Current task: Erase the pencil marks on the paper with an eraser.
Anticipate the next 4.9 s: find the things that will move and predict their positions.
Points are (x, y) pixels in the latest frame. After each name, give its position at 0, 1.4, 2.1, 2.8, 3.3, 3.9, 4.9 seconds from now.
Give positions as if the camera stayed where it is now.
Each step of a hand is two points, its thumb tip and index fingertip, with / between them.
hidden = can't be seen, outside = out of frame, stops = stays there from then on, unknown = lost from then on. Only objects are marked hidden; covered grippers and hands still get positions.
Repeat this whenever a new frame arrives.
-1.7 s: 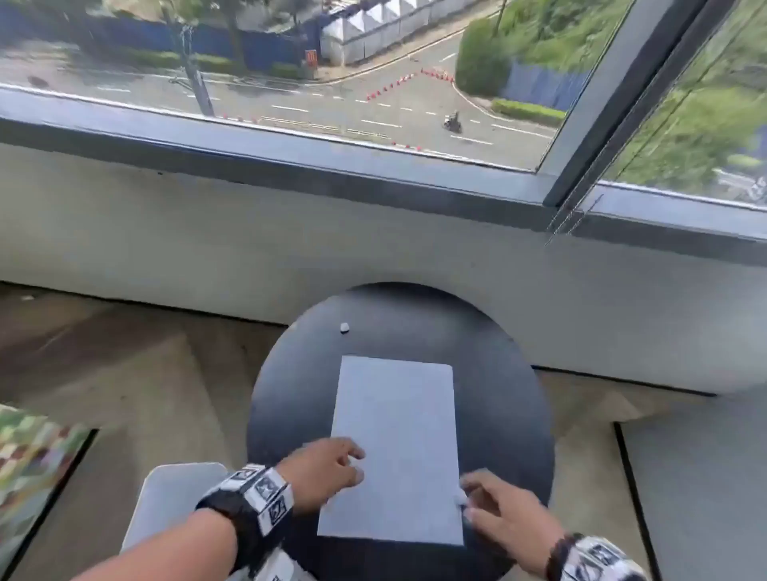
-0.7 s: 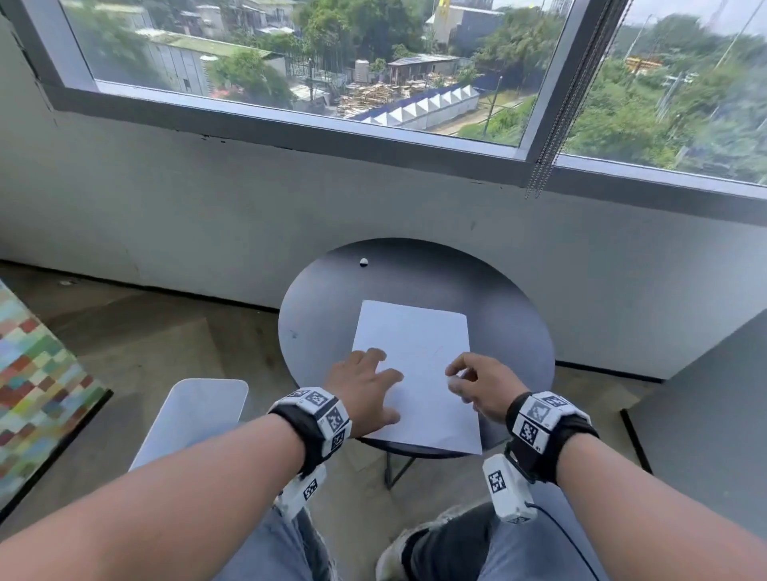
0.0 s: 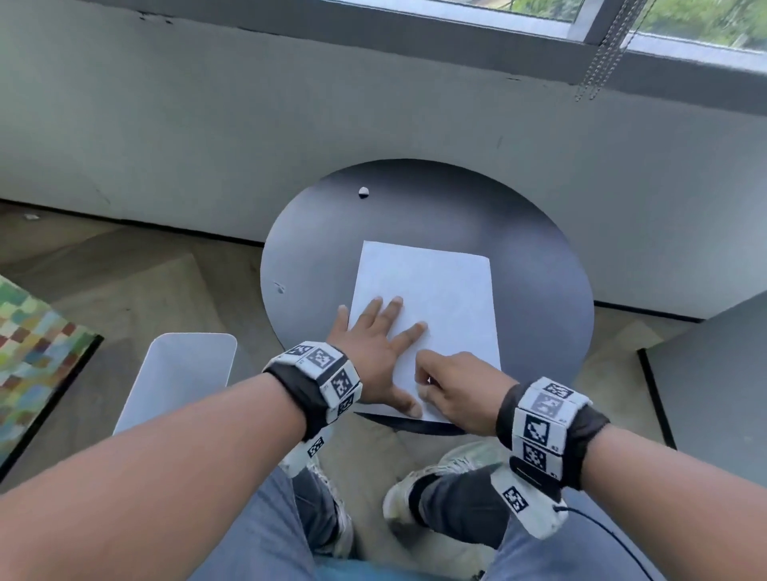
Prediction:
small white eraser: (425, 382) (421, 389) (446, 337) (456, 327) (453, 348) (459, 355) (452, 401)
left hand: (418, 409)/(419, 320) (419, 413)/(431, 318) (418, 417)/(437, 319) (417, 417)/(441, 322) (431, 419)/(439, 322) (432, 412)/(445, 318) (445, 406)/(443, 312)
right hand: (421, 384)/(427, 384) (419, 391)/(425, 393) (450, 335)/(452, 337) (457, 326)/(460, 327) (451, 347)/(455, 349) (460, 353)/(463, 354) (454, 401)/(459, 401)

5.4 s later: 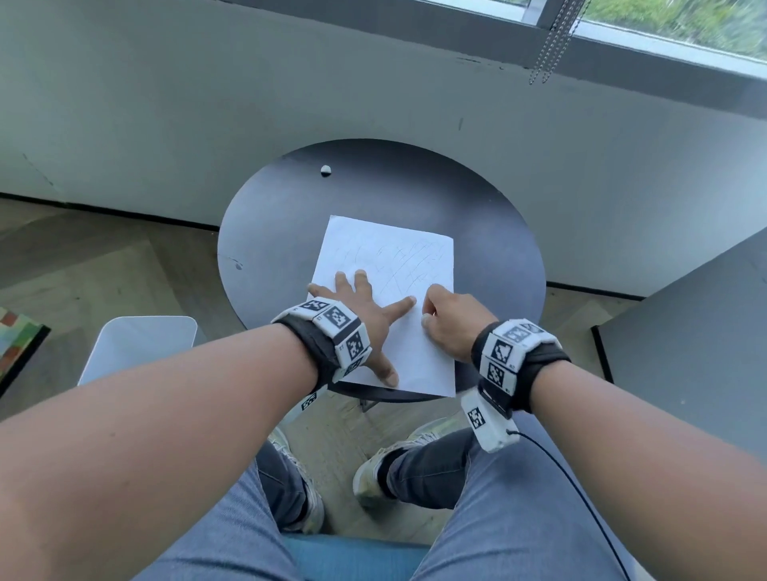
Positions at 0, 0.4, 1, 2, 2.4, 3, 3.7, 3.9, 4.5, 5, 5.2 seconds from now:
white sheet of paper: (385, 302) (385, 301) (381, 307) (380, 307) (382, 308) (380, 308) (379, 308) (379, 307) (379, 307) (374, 315) (372, 327)
small white eraser: (425, 316) (423, 316) (439, 309) (425, 313) (415, 367) (412, 327) (410, 333) (400, 370) (419, 360) (420, 339) (464, 308)
left hand: (400, 382)/(411, 290) (390, 390)/(406, 297) (404, 396)/(422, 303) (401, 397)/(419, 298) (404, 396)/(416, 296) (405, 395)/(409, 294) (404, 395)/(407, 294) (401, 398)/(409, 295) (402, 400)/(419, 303) (393, 406)/(390, 299) (389, 402)/(386, 313)
right hand: (429, 314)/(431, 316) (426, 317)/(428, 317) (442, 306)/(442, 306) (426, 310)/(431, 311) (414, 361)/(421, 362) (414, 325)/(417, 325) (410, 332)/(414, 331) (396, 369)/(404, 369) (419, 356)/(427, 356) (419, 338)/(423, 337) (467, 307)/(468, 306)

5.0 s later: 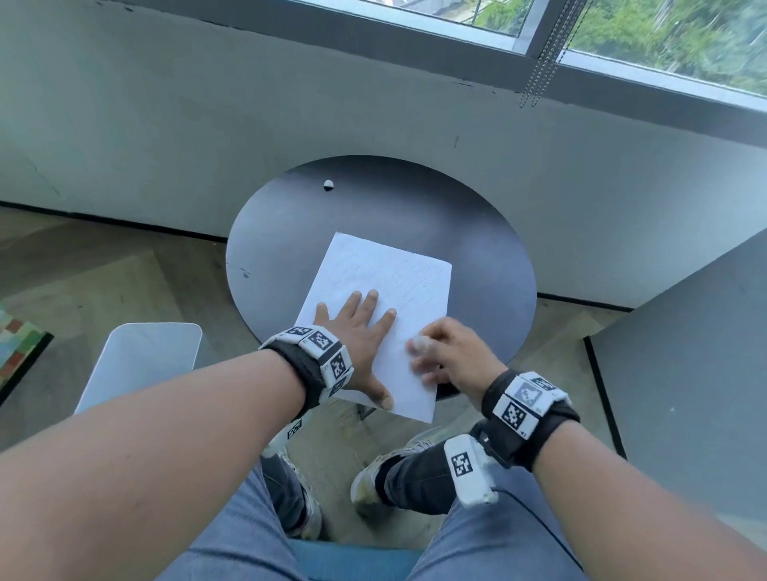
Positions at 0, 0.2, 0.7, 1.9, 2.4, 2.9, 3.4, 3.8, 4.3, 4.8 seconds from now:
white sheet of paper: (374, 321) (373, 333) (372, 336) stops
small white eraser: (418, 344) (459, 315) (396, 305) (390, 308) (394, 332) (387, 327) (388, 342) (398, 324) (404, 308) (412, 304)
left hand: (392, 408)/(390, 307) (388, 404)/(385, 320) (387, 381)/(372, 290) (388, 386)/(373, 290) (389, 388)/(381, 293) (389, 389)/(383, 292) (388, 390)/(387, 293) (388, 389)/(390, 294) stops
right hand: (416, 343)/(421, 342) (462, 314)/(463, 314) (396, 304)/(393, 304) (390, 306)/(395, 303) (397, 330)/(398, 331) (389, 325)/(391, 322) (392, 339)/(395, 338) (401, 324)/(406, 323) (405, 308)/(412, 306) (411, 304)/(418, 302)

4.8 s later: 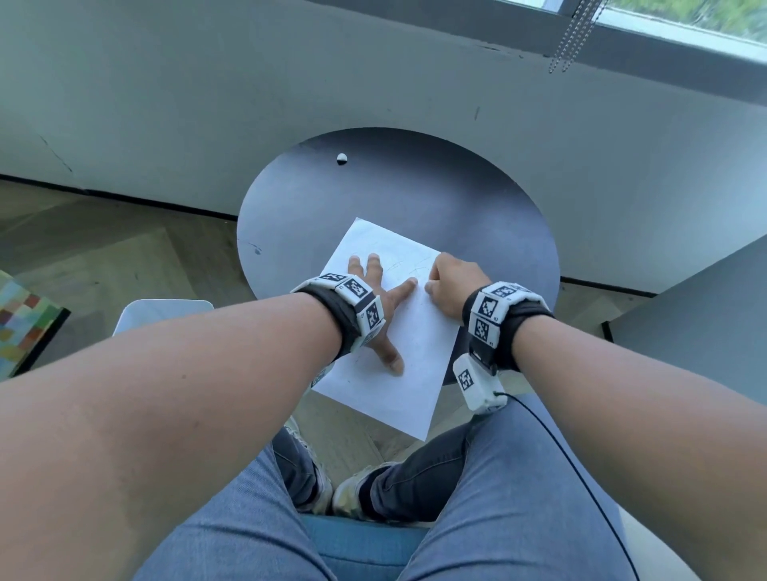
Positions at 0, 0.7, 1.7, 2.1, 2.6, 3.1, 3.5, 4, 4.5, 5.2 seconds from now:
small white eraser: (429, 284) (408, 298) (435, 282) (418, 326) (408, 346) (434, 296) (433, 292) (437, 292) (433, 299) (435, 289)
left hand: (402, 372)/(412, 273) (401, 371)/(405, 271) (406, 376)/(416, 274) (408, 376)/(417, 277) (409, 378)/(419, 279) (418, 376)/(421, 278) stops
right hand: (428, 284)/(435, 281) (410, 296)/(417, 291) (437, 283)/(439, 281) (419, 323)/(422, 325) (409, 341)/(413, 341) (435, 297)/(436, 288) (439, 289)/(436, 293) (438, 291)/(433, 293) (434, 297)/(442, 299) (438, 288)/(437, 290)

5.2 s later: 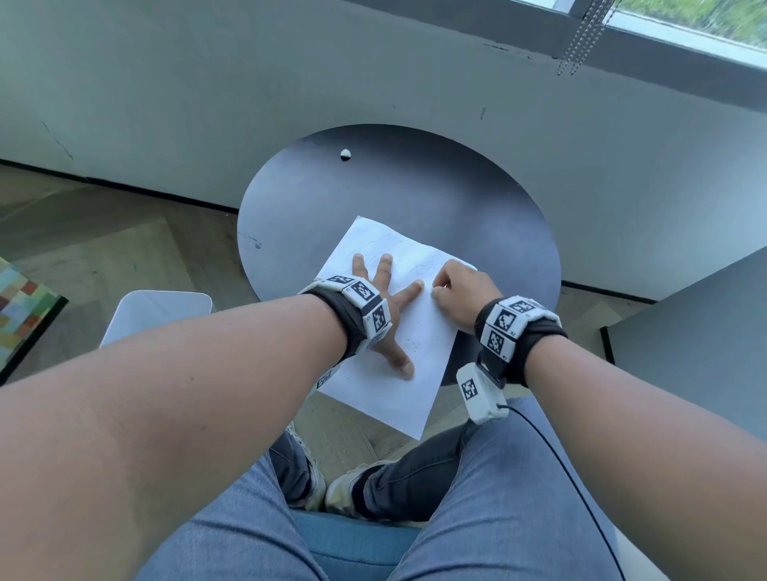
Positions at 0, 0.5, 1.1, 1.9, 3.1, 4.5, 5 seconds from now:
white sheet of paper: (388, 320) (388, 319) (386, 318) (385, 319) (388, 346) (377, 359) (377, 359)
small white eraser: (435, 289) (443, 289) (454, 284) (438, 311) (457, 313) (438, 313) (441, 314)
left hand: (417, 376)/(419, 276) (413, 375)/(419, 275) (425, 372)/(429, 276) (426, 373)/(433, 275) (424, 358)/(411, 309) (428, 358)/(437, 271) (429, 359)/(439, 268)
right hand: (438, 288)/(437, 290) (445, 288)/(444, 288) (458, 284)/(459, 284) (440, 309)/(442, 310) (457, 310)/(455, 310) (440, 309)/(439, 311) (444, 314)/(445, 313)

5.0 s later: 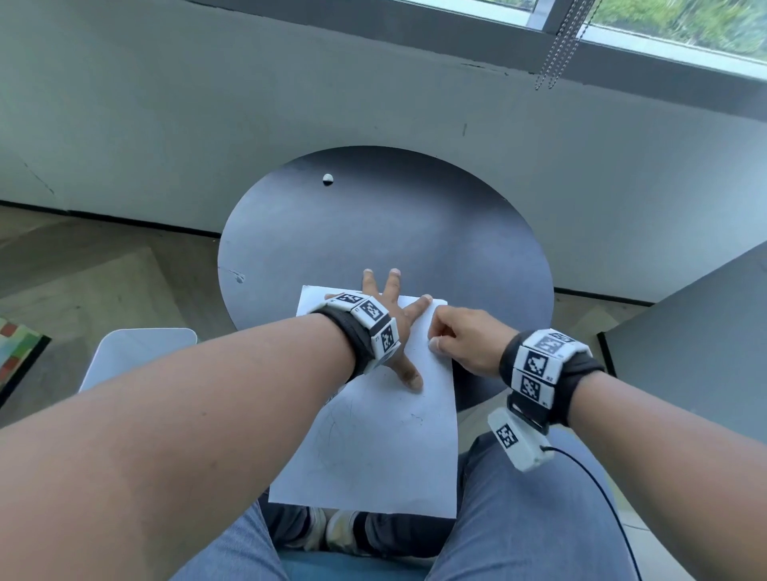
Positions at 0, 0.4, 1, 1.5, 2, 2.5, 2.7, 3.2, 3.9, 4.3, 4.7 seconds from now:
white sheet of paper: (369, 392) (370, 392) (370, 392) (384, 399) (411, 402) (408, 399) (407, 404) (410, 405) (410, 404) (410, 400) (413, 410)
small white eraser: (433, 341) (438, 306) (436, 306) (432, 298) (430, 316) (421, 298) (418, 317) (415, 294) (408, 312) (411, 291) (401, 325)
left hand: (423, 390)/(428, 292) (423, 391)/(427, 292) (425, 390)/(426, 291) (438, 389)/(424, 289) (437, 372)/(413, 292) (398, 369)/(412, 286) (398, 372)/(412, 283) (397, 371)/(410, 282) (399, 374)/(413, 282) (400, 376)/(415, 284) (406, 376)/(410, 282)
right hand: (436, 341)/(436, 340) (441, 304)/(441, 306) (440, 306)/(439, 308) (435, 295)/(436, 299) (435, 313)/(434, 312) (424, 301)/(423, 300) (423, 315)/(420, 315) (416, 290)/(417, 295) (413, 310)/(418, 324) (410, 291)/(417, 305) (406, 323)/(404, 328)

